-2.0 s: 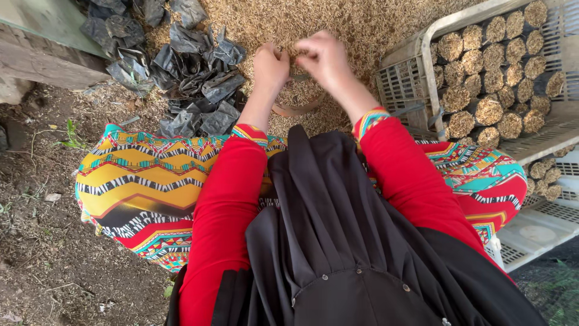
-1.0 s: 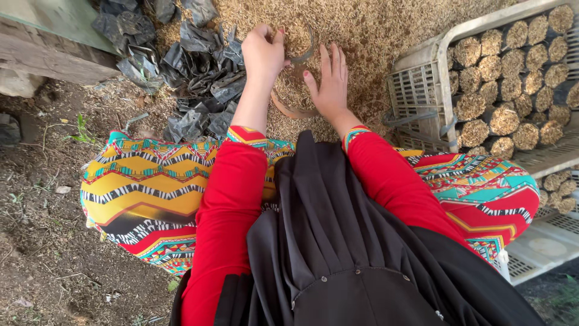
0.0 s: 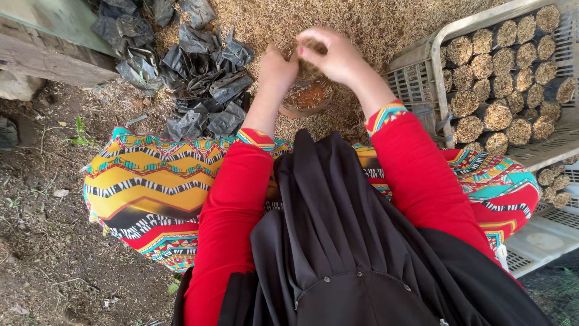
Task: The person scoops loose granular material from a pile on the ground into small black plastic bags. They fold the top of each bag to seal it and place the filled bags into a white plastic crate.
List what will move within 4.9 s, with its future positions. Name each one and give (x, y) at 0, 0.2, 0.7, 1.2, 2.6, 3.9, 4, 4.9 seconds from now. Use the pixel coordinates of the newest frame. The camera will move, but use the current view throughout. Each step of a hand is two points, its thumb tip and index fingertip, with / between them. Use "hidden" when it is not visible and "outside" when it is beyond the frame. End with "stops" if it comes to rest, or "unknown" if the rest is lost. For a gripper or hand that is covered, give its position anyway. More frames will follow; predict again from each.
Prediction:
left hand: (292, 59)/(283, 60) (287, 59)/(283, 61) (289, 60)/(276, 53) (291, 71)/(285, 59) (291, 70)/(285, 70) (296, 72)/(279, 72) (295, 67)/(281, 62) (280, 73)/(273, 63)
right hand: (303, 54)/(302, 44) (308, 73)/(300, 62) (329, 45)/(324, 37) (291, 58)/(295, 46) (306, 63)/(307, 46) (298, 72)/(292, 58) (301, 72)/(301, 42) (335, 44)/(336, 42)

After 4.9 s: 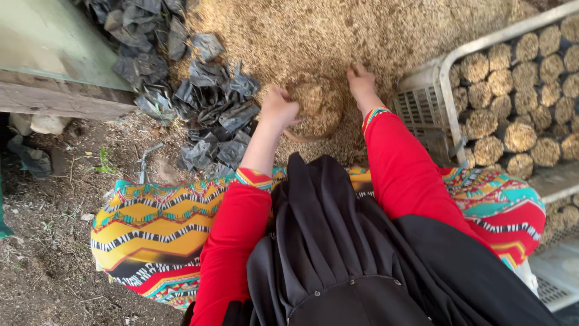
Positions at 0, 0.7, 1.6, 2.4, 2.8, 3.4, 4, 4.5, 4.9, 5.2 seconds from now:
black plastic bag filled with husks: (308, 98) (315, 98) (305, 105) (312, 101) (307, 105) (309, 103) (311, 105) (315, 105) (322, 99) (321, 93)
left hand: (291, 106)/(285, 96) (299, 87)/(295, 91) (306, 93)/(303, 86) (304, 91)/(300, 80) (304, 92)/(298, 90) (302, 86)/(295, 81) (310, 95)/(302, 87) (309, 90)/(310, 78) (313, 91)/(305, 80) (307, 87)/(305, 72)
right hand: (348, 71)/(350, 68) (324, 73)/(320, 62) (307, 94)/(307, 78) (308, 90)/(309, 75) (308, 85)/(301, 83) (325, 81)/(317, 74) (306, 86)/(303, 80) (312, 95)/(314, 77) (317, 79)/(316, 72) (313, 85)/(309, 72)

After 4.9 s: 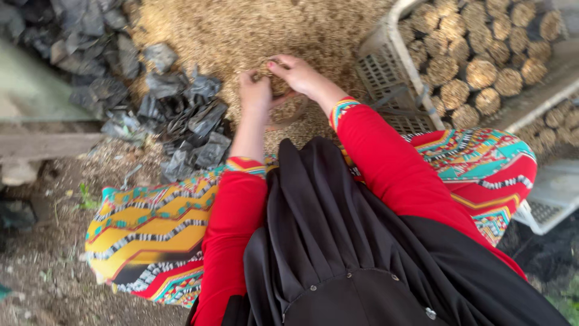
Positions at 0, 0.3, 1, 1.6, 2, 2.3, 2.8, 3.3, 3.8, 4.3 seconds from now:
black plastic bag filled with husks: (273, 80) (270, 74) outside (392, 23) (401, 30) (395, 34) stops
small black plastic bag: (207, 120) (207, 120) (207, 120) (207, 120) (207, 120) (200, 99) (232, 58) (227, 59) (229, 61) (255, 80)
left hand: (268, 76)/(258, 68) (261, 73)/(256, 60) outside (171, 93)/(174, 91) (165, 132)/(154, 125) (199, 87)/(196, 85) (222, 23)/(229, 30) (219, 41)/(223, 51) (217, 47)/(226, 50) (258, 63)/(237, 42)
right hand: (268, 63)/(267, 57) (265, 70)/(259, 58) outside (374, 35)/(368, 24) (405, 28)/(403, 23) (424, 15)/(422, 11) (239, 47)/(245, 40) (253, 51)/(259, 49) (259, 61)/(258, 50) (273, 50)/(269, 51)

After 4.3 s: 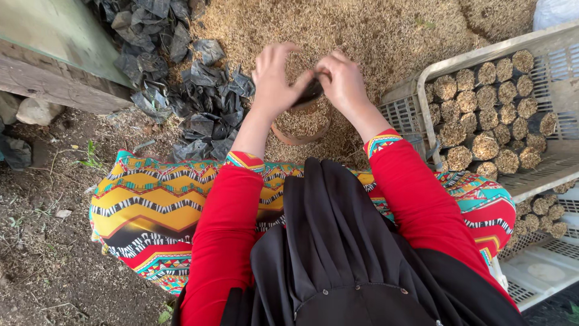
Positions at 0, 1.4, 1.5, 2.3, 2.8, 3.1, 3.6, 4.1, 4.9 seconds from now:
small black plastic bag: (308, 90) (296, 90) (295, 90) (299, 90) (323, 103) (318, 108) (314, 101) (310, 97) (302, 100)
left hand: (305, 79)/(294, 57) (287, 105)/(292, 88) (289, 105)/(294, 96) (287, 95)/(295, 87) (311, 99)/(311, 81) (312, 103)/(311, 93) (311, 109)/(308, 80) (317, 67)/(311, 48) (291, 96)/(301, 89)
right hand: (322, 72)/(320, 72) (250, 75)/(237, 63) (266, 71)/(254, 62) (324, 52)/(338, 48) (326, 59)/(320, 66) (326, 76)/(321, 80) (330, 72)/(322, 79) (348, 56)/(342, 61) (326, 66)/(319, 69)

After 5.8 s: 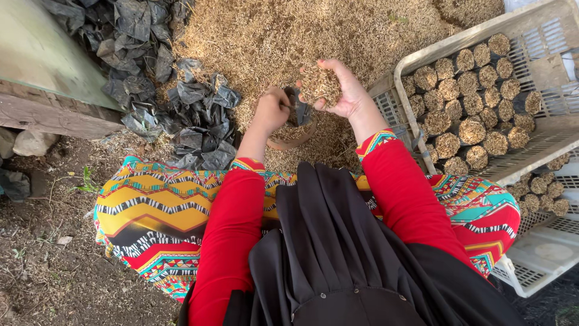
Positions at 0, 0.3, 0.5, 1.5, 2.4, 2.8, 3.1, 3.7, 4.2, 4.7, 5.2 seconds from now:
small black plastic bag: (298, 107) (292, 105) (293, 105) (297, 105) (288, 100) (289, 96) (287, 102) (288, 105) (289, 117) (292, 115) (291, 104)
left hand: (282, 108)/(287, 105) (279, 107)/(289, 93) (293, 116)/(293, 99) (293, 122)/(285, 85) (289, 109)/(282, 87) (284, 108)/(277, 83) (278, 107)/(275, 88) (281, 110)/(275, 113) (283, 111)/(278, 101) (282, 108)/(284, 102) (281, 108)/(271, 99)
right hand: (323, 62)/(303, 71) (318, 63)/(300, 72) (298, 78)/(285, 88) (292, 98)/(301, 86) (300, 110)/(292, 100) (299, 101)/(303, 90) (299, 105)/(302, 98) (291, 103)/(294, 92) (316, 98)/(330, 103) (286, 93)/(291, 77) (315, 75)/(321, 54)

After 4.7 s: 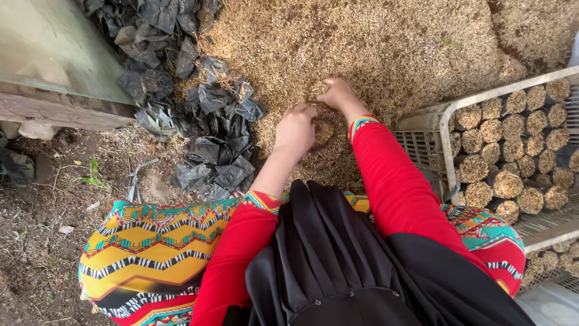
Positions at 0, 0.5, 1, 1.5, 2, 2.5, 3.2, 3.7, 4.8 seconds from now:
small black plastic bag: (320, 132) (320, 118) (321, 117) (314, 113) (318, 117) (315, 112) (322, 111) (318, 126) (314, 113)
left hand: (311, 122)/(314, 116) (309, 120)/(300, 110) (303, 108)/(302, 109) (298, 118)/(302, 104) (300, 114)/(290, 102) (302, 112)/(295, 118) (306, 115)/(301, 114) (307, 113)/(306, 109) (304, 105)/(304, 107)
right hand: (314, 99)/(322, 80) (356, 96)/(365, 69) (320, 116)/(325, 85) (321, 115)/(318, 97) (337, 107)/(328, 105) (329, 100)/(329, 98) (336, 96)/(334, 88) (299, 81)/(314, 68) (321, 135)/(311, 125)

